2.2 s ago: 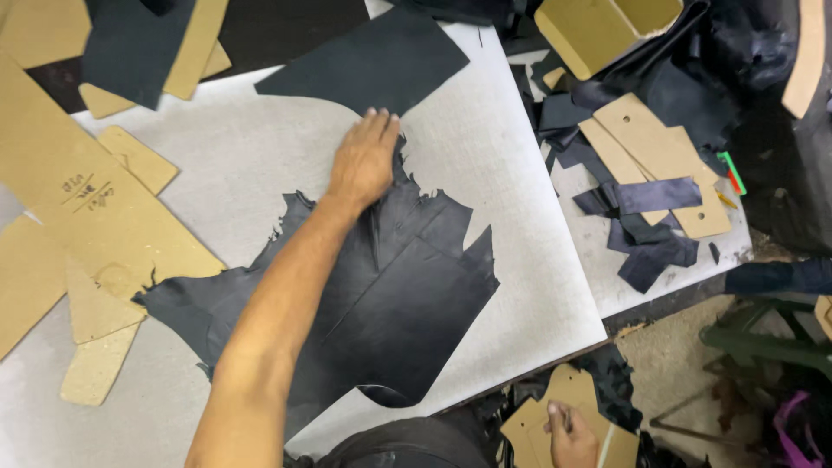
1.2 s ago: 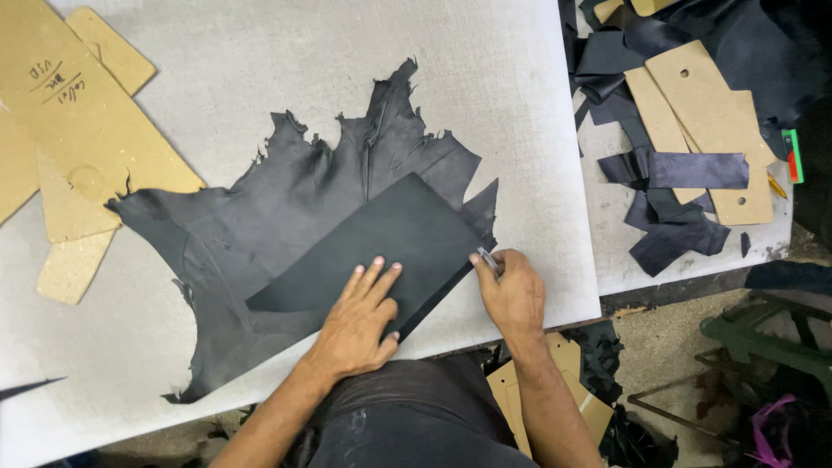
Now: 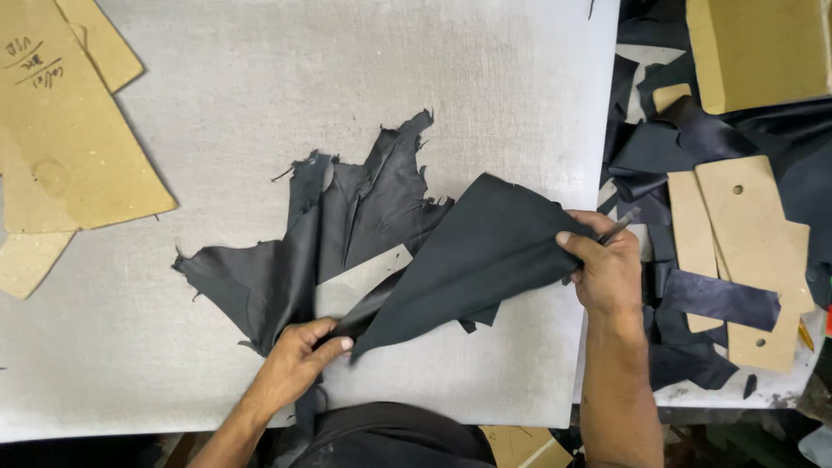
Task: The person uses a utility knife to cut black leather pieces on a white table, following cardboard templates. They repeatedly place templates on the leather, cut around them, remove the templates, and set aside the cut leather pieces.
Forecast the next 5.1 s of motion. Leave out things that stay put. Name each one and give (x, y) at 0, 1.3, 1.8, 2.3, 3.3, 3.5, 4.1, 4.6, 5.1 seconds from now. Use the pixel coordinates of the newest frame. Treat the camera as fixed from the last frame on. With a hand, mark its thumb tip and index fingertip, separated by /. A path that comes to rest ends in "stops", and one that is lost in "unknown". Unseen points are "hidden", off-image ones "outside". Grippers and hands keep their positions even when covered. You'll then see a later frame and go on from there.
large ragged black leather hide: (318, 247) (368, 210) (368, 210) (368, 210) (241, 270) (231, 291) (235, 331) (247, 339) (267, 341)
dark leather panel with curved edge: (474, 260) (434, 251) (498, 48) hidden hidden hidden hidden hidden hidden
silver utility knife: (608, 235) (523, 221) (703, 78) (662, 162) (449, 378) (446, 354) (461, 318) (443, 274) (427, 303)
left hand: (345, 346)/(350, 343) (356, 322)/(331, 307) unknown
right hand: (557, 240)/(555, 221) (512, 228)/(531, 229) (658, 79)/(663, 79) (635, 158)/(630, 147) (449, 391)/(458, 392) (434, 366)/(446, 368) (445, 336)/(465, 326) (419, 286)/(446, 285) (414, 308)/(433, 313)

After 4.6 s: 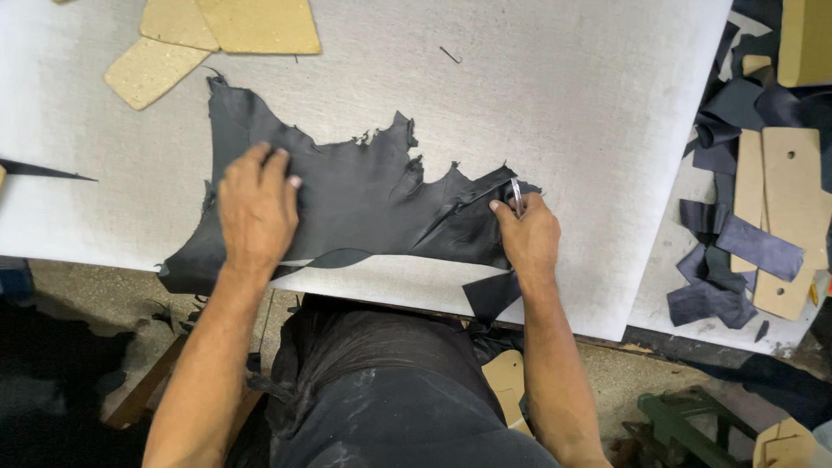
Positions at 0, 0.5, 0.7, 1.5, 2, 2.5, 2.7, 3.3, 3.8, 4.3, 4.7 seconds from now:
large ragged black leather hide: (358, 202) (373, 211) (393, 197) (417, 199) (413, 192) (404, 200) (385, 198) (367, 200) (354, 204) (381, 206) (388, 200)
silver utility knife: (517, 198) (504, 219) (534, 230) (573, 240) (579, 302) (655, 279) (551, 260) (424, 202) (422, 244) (420, 283) (414, 290)
left hand: (295, 177)/(277, 147) (380, 152)/(363, 146) (387, 145)/(378, 133) (482, 281)/(489, 205) (514, 314)/(541, 249) (330, 176)/(320, 122) (297, 135)/(299, 101) (279, 288)/(283, 265) (262, 289)/(266, 279) (243, 273)/(242, 288) (226, 266)/(220, 273)
right hand: (494, 205)/(515, 210) (491, 220)/(507, 230) (527, 220)/(537, 221) (567, 232)/(580, 230) (557, 295)/(578, 298) (633, 288)/(652, 285) (543, 264)/(554, 258) (413, 213)/(426, 198) (358, 341)/(365, 345) (406, 291)/(416, 287) (410, 297)/(412, 290)

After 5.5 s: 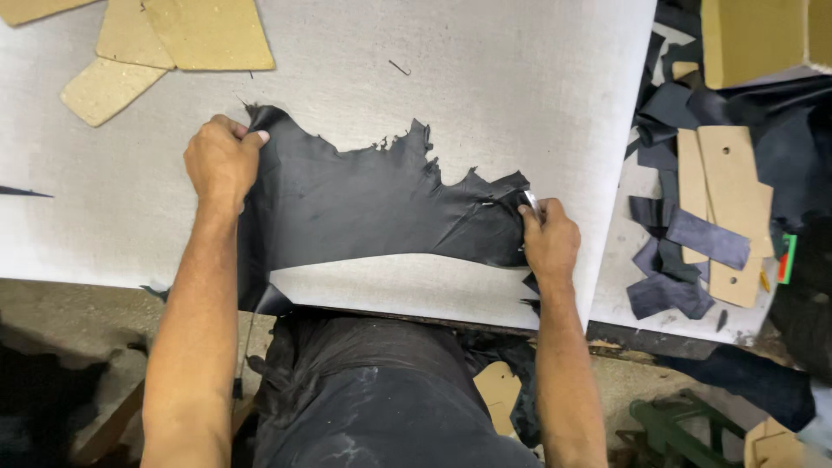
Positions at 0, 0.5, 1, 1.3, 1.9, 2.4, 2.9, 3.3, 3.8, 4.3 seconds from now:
large ragged black leather hide: (377, 205) (440, 205) (418, 189) stops
silver utility knife: (533, 205) (630, 272) (457, 262) (375, 273) (409, 286) (430, 232) (319, 187) (391, 170) (417, 173) (433, 220)
narrow cardboard template marked 050: (110, 88) (110, 88) (138, 87) (127, 136) (332, 209) (328, 201) stops
left hand: (270, 125)/(245, 123) (382, 122)/(374, 98) (142, 135)/(94, 87) (129, 205)/(85, 173) (297, 256)/(284, 214) (365, 276)/(337, 232) (387, 271)/(345, 224) (381, 262)/(349, 217) (377, 240)/(375, 193) (342, 237)/(370, 195)
right hand: (525, 208)/(540, 212) (613, 267)/(629, 275) (451, 259)/(460, 255) (365, 276)/(380, 255) (388, 288)/(399, 277) (434, 242)/(429, 213) (316, 206)/(285, 197) (390, 192)/(354, 174) (436, 197)/(419, 167) (440, 244)/(435, 215)

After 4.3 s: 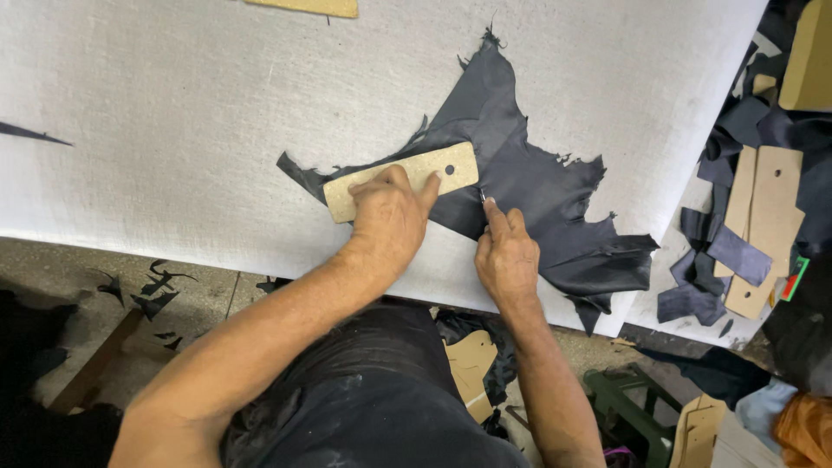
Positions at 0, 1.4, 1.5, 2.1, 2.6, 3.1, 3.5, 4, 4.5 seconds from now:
large ragged black leather hide: (526, 195) (526, 195) (526, 195) (526, 195) (526, 195) (546, 190) (567, 204) (552, 209) (556, 249)
silver utility knife: (486, 205) (504, 190) (467, 224) (352, 218) (460, 227) (467, 190) (809, 321) (645, 283) (642, 325)
narrow cardboard template marked 050: (400, 182) (400, 182) (400, 182) (400, 182) (418, 183) (227, 38) stops
rectangular dark leather strip: hidden hidden hidden hidden hidden (394, 197) (762, 263) (769, 252) (769, 252)
left hand: (394, 215)/(428, 173) (363, 182)/(416, 171) (381, 177)/(416, 171) (413, 177)/(433, 176) (392, 196)/(410, 157) (338, 170)/(335, 161) (372, 158)/(362, 140) (452, 144)/(420, 138) (412, 226)/(394, 220)
right hand: (490, 232)/(490, 201) (514, 209)/(496, 189) (474, 239)/(467, 213) (354, 233)/(352, 210) (452, 232)/(457, 218) (460, 199)/(476, 211) (754, 312)/(779, 314) (621, 271)/(615, 277) (619, 311)/(632, 320)

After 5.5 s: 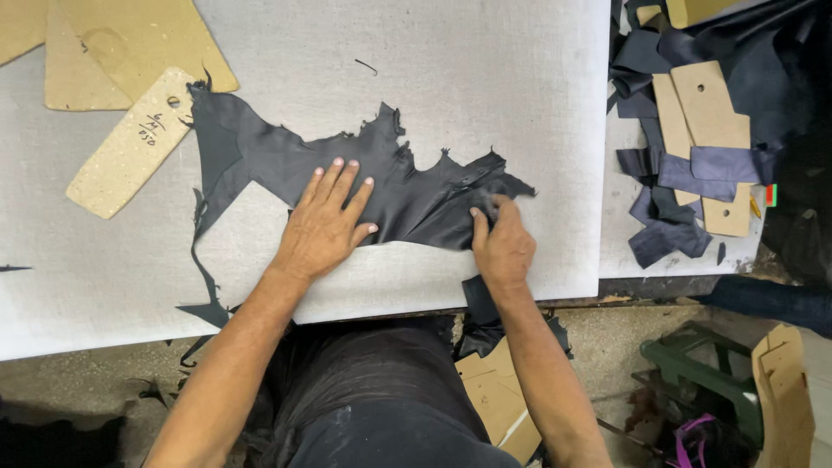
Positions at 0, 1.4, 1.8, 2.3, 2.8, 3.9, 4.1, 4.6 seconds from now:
large ragged black leather hide: (364, 182) (370, 193) (362, 193) (358, 199) (367, 192) stops
wide tapered cardboard template with hole: (706, 107) (706, 107) (706, 107) (706, 107) (706, 107) (700, 109) (687, 105) (560, 138)
left hand: (373, 225)/(365, 179) (399, 234)/(394, 173) (290, 186)/(256, 141) (372, 218)/(319, 167) (376, 226)/(320, 172) unknown
right hand: (482, 210)/(498, 200) (413, 236)/(431, 192) (406, 218)/(439, 168) (327, 158)/(337, 146) (323, 130)/(333, 133) (735, 144)/(752, 124) (716, 132)/(738, 100) unknown

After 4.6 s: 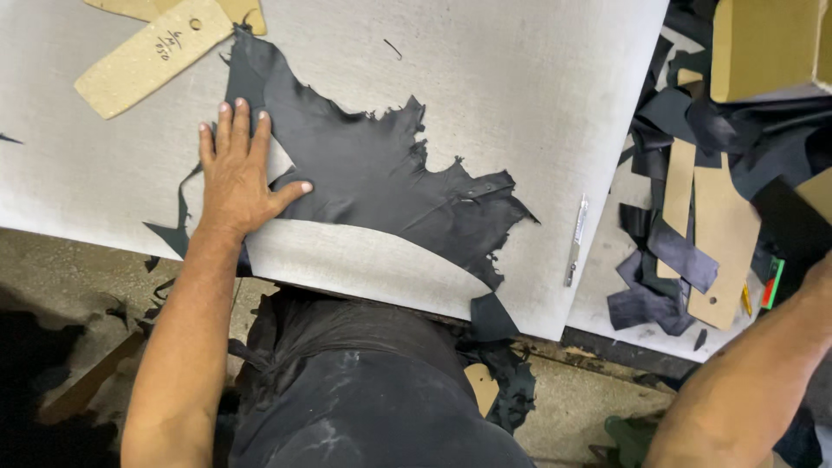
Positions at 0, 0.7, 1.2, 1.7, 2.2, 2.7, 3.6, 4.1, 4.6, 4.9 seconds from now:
silver utility knife: (576, 242) (576, 242) (576, 242) (576, 242) (576, 242) (576, 242) (576, 242) (576, 242) (636, 234) (446, 129)
wide tapered cardboard template with hole: (572, 179) (354, 170) (344, 160) (343, 174) (343, 172) (355, 156) stops
left hand: (313, 188)/(263, 112) (288, 163)/(290, 129) (354, 180)/(318, 125) (363, 199)/(323, 139) (365, 201)/(329, 141) (367, 175)/(335, 112) (365, 188)/(326, 121) (373, 194)/(329, 132) (377, 199)/(339, 140) (381, 200)/(346, 140)

